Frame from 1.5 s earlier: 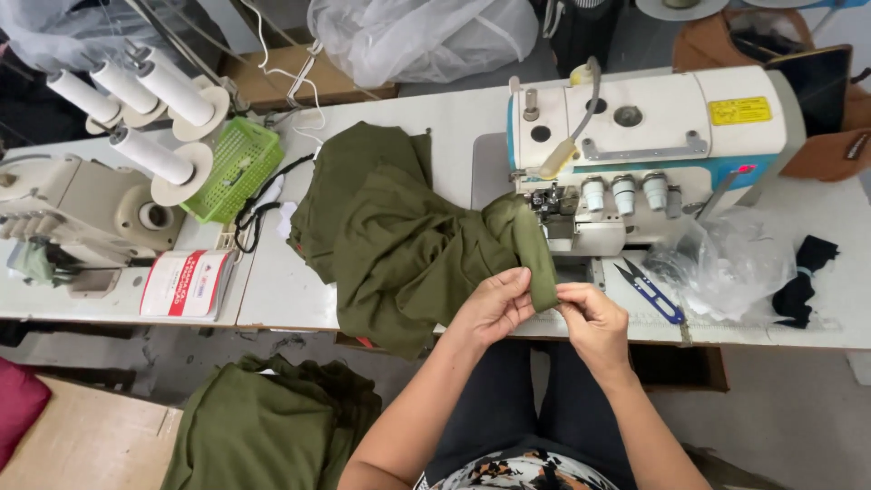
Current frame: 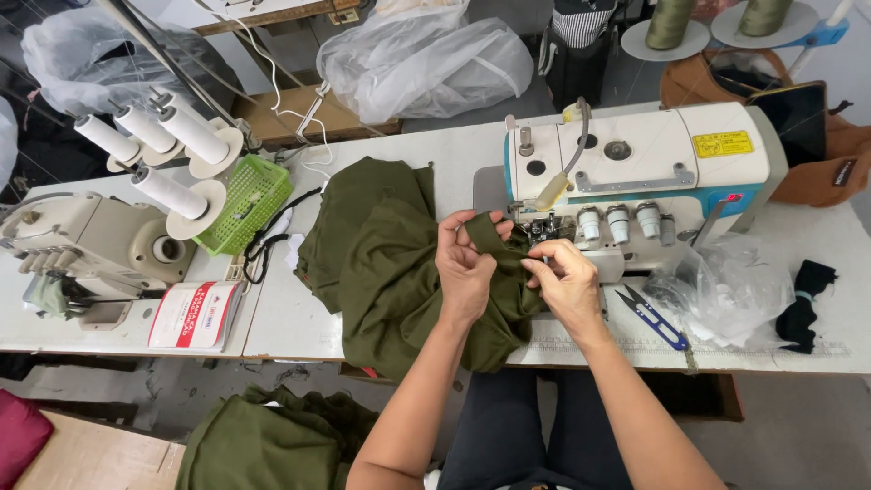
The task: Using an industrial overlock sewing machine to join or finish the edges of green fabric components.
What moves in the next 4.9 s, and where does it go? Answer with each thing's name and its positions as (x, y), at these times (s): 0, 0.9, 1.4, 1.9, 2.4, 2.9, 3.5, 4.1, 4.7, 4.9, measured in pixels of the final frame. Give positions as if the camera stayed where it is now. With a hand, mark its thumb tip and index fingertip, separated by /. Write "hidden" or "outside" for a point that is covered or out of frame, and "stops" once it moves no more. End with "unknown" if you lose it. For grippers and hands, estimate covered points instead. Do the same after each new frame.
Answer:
olive green garment: (415, 289) (420, 292) (419, 289) (414, 283) (417, 279) (412, 289) (402, 294) (412, 322) (415, 292) (417, 298)
left hand: (493, 259)/(474, 215) (513, 284)/(493, 237) (519, 281)/(517, 264) (518, 261)/(507, 253) (513, 314)/(506, 304) (525, 350)/(516, 342) (507, 332)/(499, 318) (481, 289)/(474, 289) (484, 230)/(487, 240) (481, 235)/(485, 241)
right hand: (529, 258)/(529, 256) (534, 295)/(530, 283) (549, 345)/(533, 340) (541, 336)/(531, 331) (547, 286)/(536, 283) (531, 339)/(534, 349) (512, 336)/(514, 336) (526, 302)/(532, 288) (448, 306)/(448, 300) (517, 288)/(522, 288)

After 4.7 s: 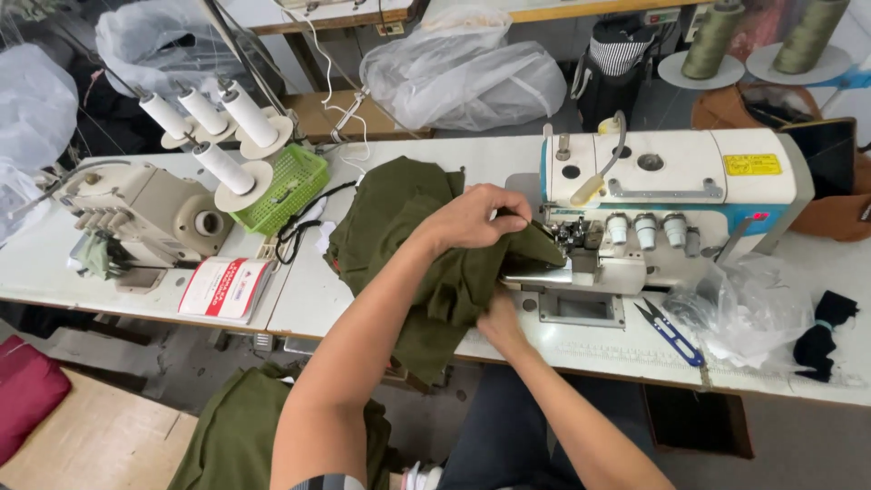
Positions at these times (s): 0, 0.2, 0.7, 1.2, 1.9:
olive green garment: (449, 279) (455, 279) (436, 263) (436, 263) (432, 269)
left hand: (526, 221)/(527, 231) (523, 226)/(526, 231) (534, 297)/(537, 295) (550, 283)/(533, 279) (530, 280)/(538, 294)
right hand: (476, 299)/(475, 293) (546, 286)/(551, 286) (542, 315)/(538, 313) (547, 294)/(540, 292) (557, 290)/(557, 301)

